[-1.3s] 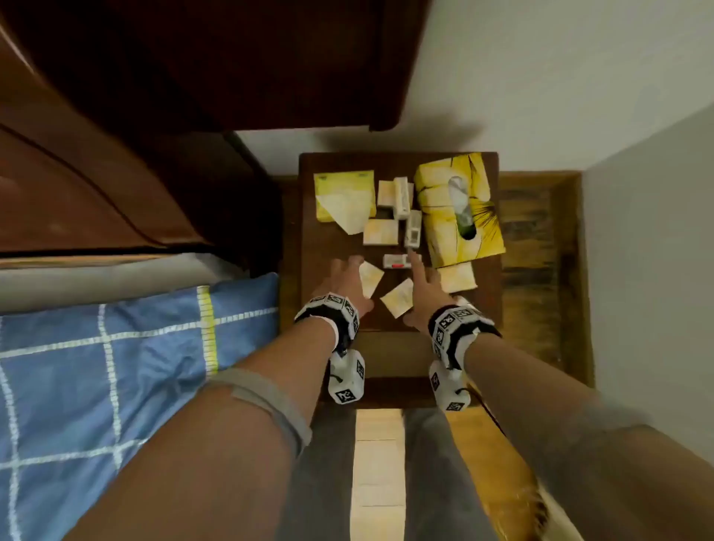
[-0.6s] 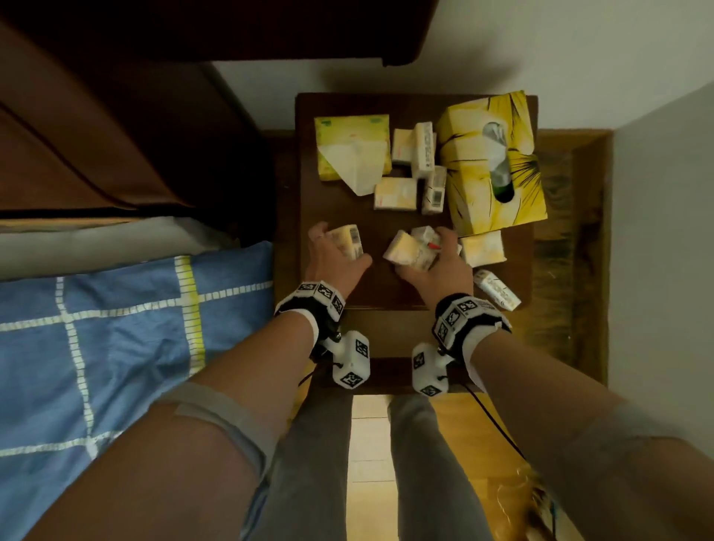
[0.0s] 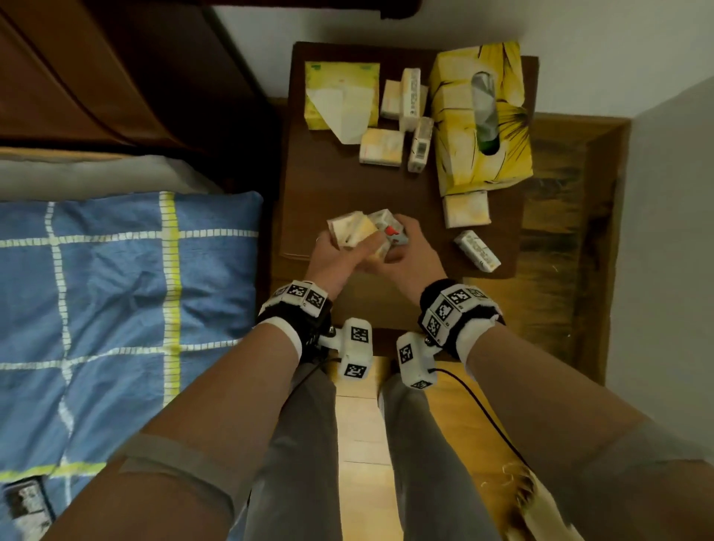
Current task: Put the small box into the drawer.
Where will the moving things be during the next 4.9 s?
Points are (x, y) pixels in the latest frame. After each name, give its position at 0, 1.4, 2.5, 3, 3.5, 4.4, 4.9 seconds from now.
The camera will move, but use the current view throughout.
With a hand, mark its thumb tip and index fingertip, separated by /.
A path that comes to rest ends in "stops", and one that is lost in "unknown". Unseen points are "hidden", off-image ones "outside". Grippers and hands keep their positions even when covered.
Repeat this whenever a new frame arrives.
small yellow box: (364, 233) (357, 318) (336, 305) (334, 315) stops
small white cartoon box: (389, 228) (361, 293) (352, 299) (337, 296) (366, 302) (354, 318) (355, 312)
left hand: (381, 233)/(352, 230) (294, 275)/(302, 287) (324, 308)/(316, 292) (324, 308)/(318, 297) (323, 309)/(317, 295) (324, 309)/(318, 298) (319, 307)/(304, 295)
right hand: (360, 259)/(391, 218) (352, 291)/(371, 286) (349, 295)/(359, 292) (333, 287)/(336, 292) (365, 299)/(377, 290) (341, 308)/(340, 298) (357, 306)/(359, 300)

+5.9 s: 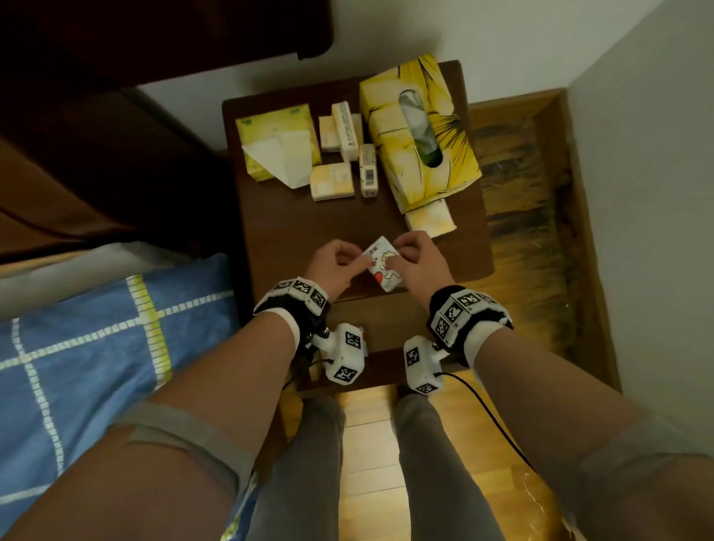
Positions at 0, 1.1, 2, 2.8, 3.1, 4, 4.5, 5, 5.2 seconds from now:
small white cartoon box: (384, 263) (296, 294) (316, 346) (329, 316) (326, 317) stops
small yellow box: (331, 181) (335, 249) (354, 344) stops
small yellow box: (346, 130) (346, 130) (346, 130) (346, 130) (346, 130) (346, 130) (346, 130) (313, 183) (317, 188)
small white cartoon box: (368, 171) (368, 171) (368, 171) (368, 171) (368, 171) (368, 171) (368, 171) (367, 204) (367, 218)
left hand: (371, 258)/(360, 253) (285, 290)/(268, 280) (310, 343)/(297, 336) (290, 341)/(287, 329) (298, 355)/(298, 347) (305, 351)/(304, 341) (294, 280)/(298, 273) (304, 216)/(314, 177) (317, 214)/(314, 170)
right hand: (386, 257)/(394, 246) (313, 270)/(345, 251) (348, 350)/(364, 347) (334, 312)/(346, 303) (331, 321)/(336, 300) (365, 337)/(371, 329) (341, 273)/(333, 267) (338, 171)/(322, 122) (344, 178)/(324, 126)

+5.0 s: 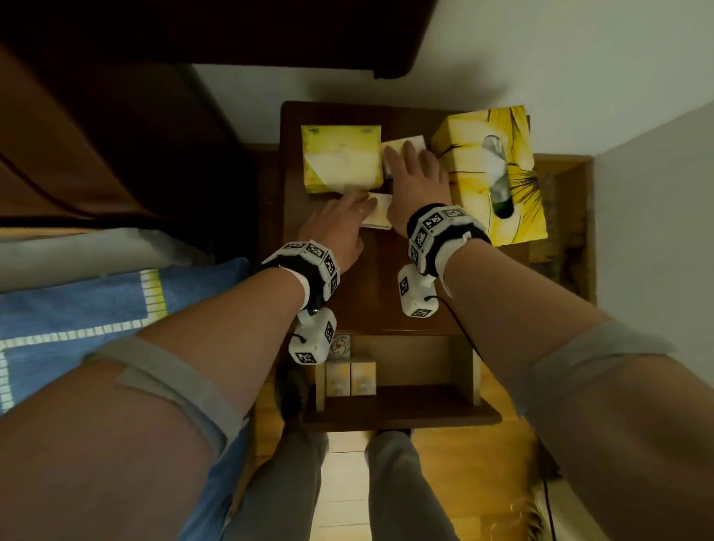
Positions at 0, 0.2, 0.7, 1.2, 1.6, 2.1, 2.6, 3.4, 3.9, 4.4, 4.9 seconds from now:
small yellow box: (403, 151) (387, 171) (395, 239) (384, 334) (366, 357) (336, 347) stops
small yellow box: (377, 211) (380, 218) (344, 266) (323, 336) (306, 364) (290, 362) (294, 355) (306, 351) (309, 353) (373, 357) (364, 344)
small white cartoon box: (418, 235) (415, 251) (408, 288) (399, 395) (364, 405) (344, 393) (344, 374) (359, 353) (358, 359) (358, 359) hidden
left hand: (353, 240)/(371, 201) (368, 240)/(372, 194) (349, 292)/(320, 259) (341, 358)/(308, 335) (321, 382)/(291, 368) (301, 381)/(277, 364) (304, 372)/(281, 355) (315, 366)/(291, 349) (321, 367)/(295, 349) (358, 371)/(341, 362) (316, 372)/(313, 357)
right hand: (400, 202)/(393, 148) (403, 209)/(394, 152) (397, 260)/(398, 222) (376, 355)/(387, 311) (351, 374)/(377, 355) (339, 364)/(360, 346) (350, 340)/(367, 341) (372, 354)/(373, 351) (375, 350)/(370, 332) (378, 353)/(386, 345) (376, 351)/(379, 325)

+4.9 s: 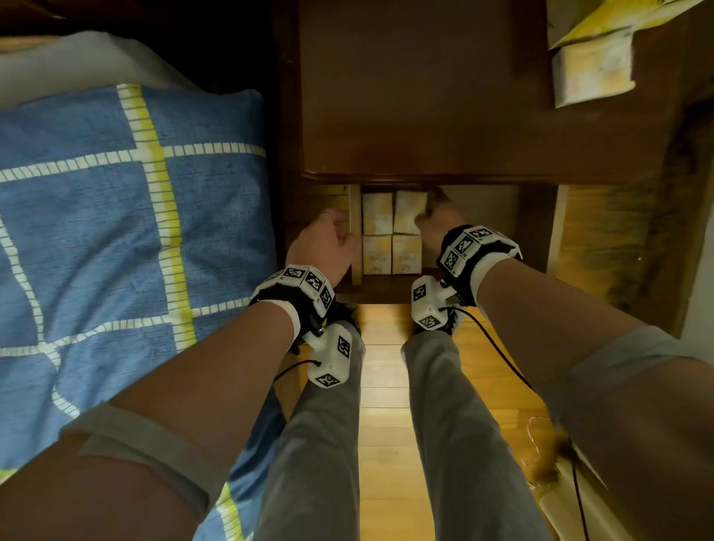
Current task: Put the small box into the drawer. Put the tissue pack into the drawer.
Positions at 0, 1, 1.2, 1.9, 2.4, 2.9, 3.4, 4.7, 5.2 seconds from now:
small yellow box: (594, 69) (594, 69) (594, 69) (581, 64) (504, 67) (464, 105) (476, 235) (459, 239) (444, 241)
yellow-green soft tissue pack: outside outside outside outside outside (398, 123) (416, 251) (407, 245) (409, 243)
left hand: (351, 234)/(348, 219) (372, 177)/(368, 159) (374, 166)/(367, 149) outside (401, 32)/outside (416, 170)/(351, 111) (441, 264)/(373, 235) (402, 238)/(402, 211) (399, 226)/(393, 201)
right hand: (424, 219)/(429, 190) (421, 224)/(419, 216) (421, 229)/(425, 221) (532, 109)/(593, 56) (471, 121)/(526, 51) (453, 139)/(481, 91) (463, 255)/(492, 223) (443, 263)/(469, 218) (441, 253)/(451, 231)

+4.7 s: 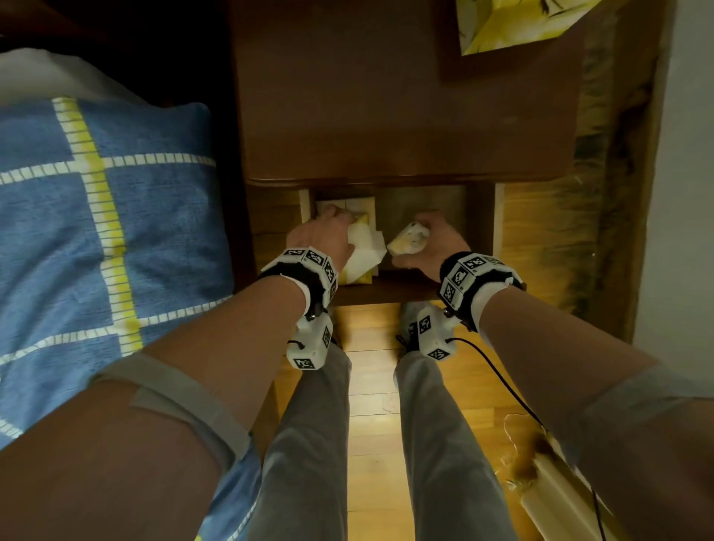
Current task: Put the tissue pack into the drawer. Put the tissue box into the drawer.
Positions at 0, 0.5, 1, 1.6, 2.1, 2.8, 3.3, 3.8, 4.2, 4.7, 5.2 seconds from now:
small yellow box: (408, 240) (398, 242) (397, 248) stops
yellow-green soft tissue pack: (355, 247) (356, 244) (352, 245) (357, 246) (398, 272) stops
large yellow floral tissue box: (519, 22) (519, 22) (519, 22) (519, 22) (519, 22) (447, 106) (465, 238) (456, 237) (441, 228) (448, 227) (448, 227)
left hand: (351, 240)/(351, 215) (347, 228)/(342, 205) (346, 224)/(340, 201) (348, 230)/(344, 207) (473, 62)/(460, 3) (488, 148)/(427, 146) (496, 276)/(435, 264) (462, 236)/(425, 239) (418, 266)/(416, 255) (409, 246)/(409, 224) (388, 247)/(395, 177)
right hand: (392, 263)/(417, 220) (394, 254)/(405, 233) (401, 252)/(411, 244) (400, 232)/(404, 226) (594, 62)/(612, 36) (494, 156)/(526, 146) (502, 282)/(524, 272) (498, 231)/(499, 242) (480, 246)/(476, 232) (481, 260)/(482, 246) (469, 275)/(536, 289)

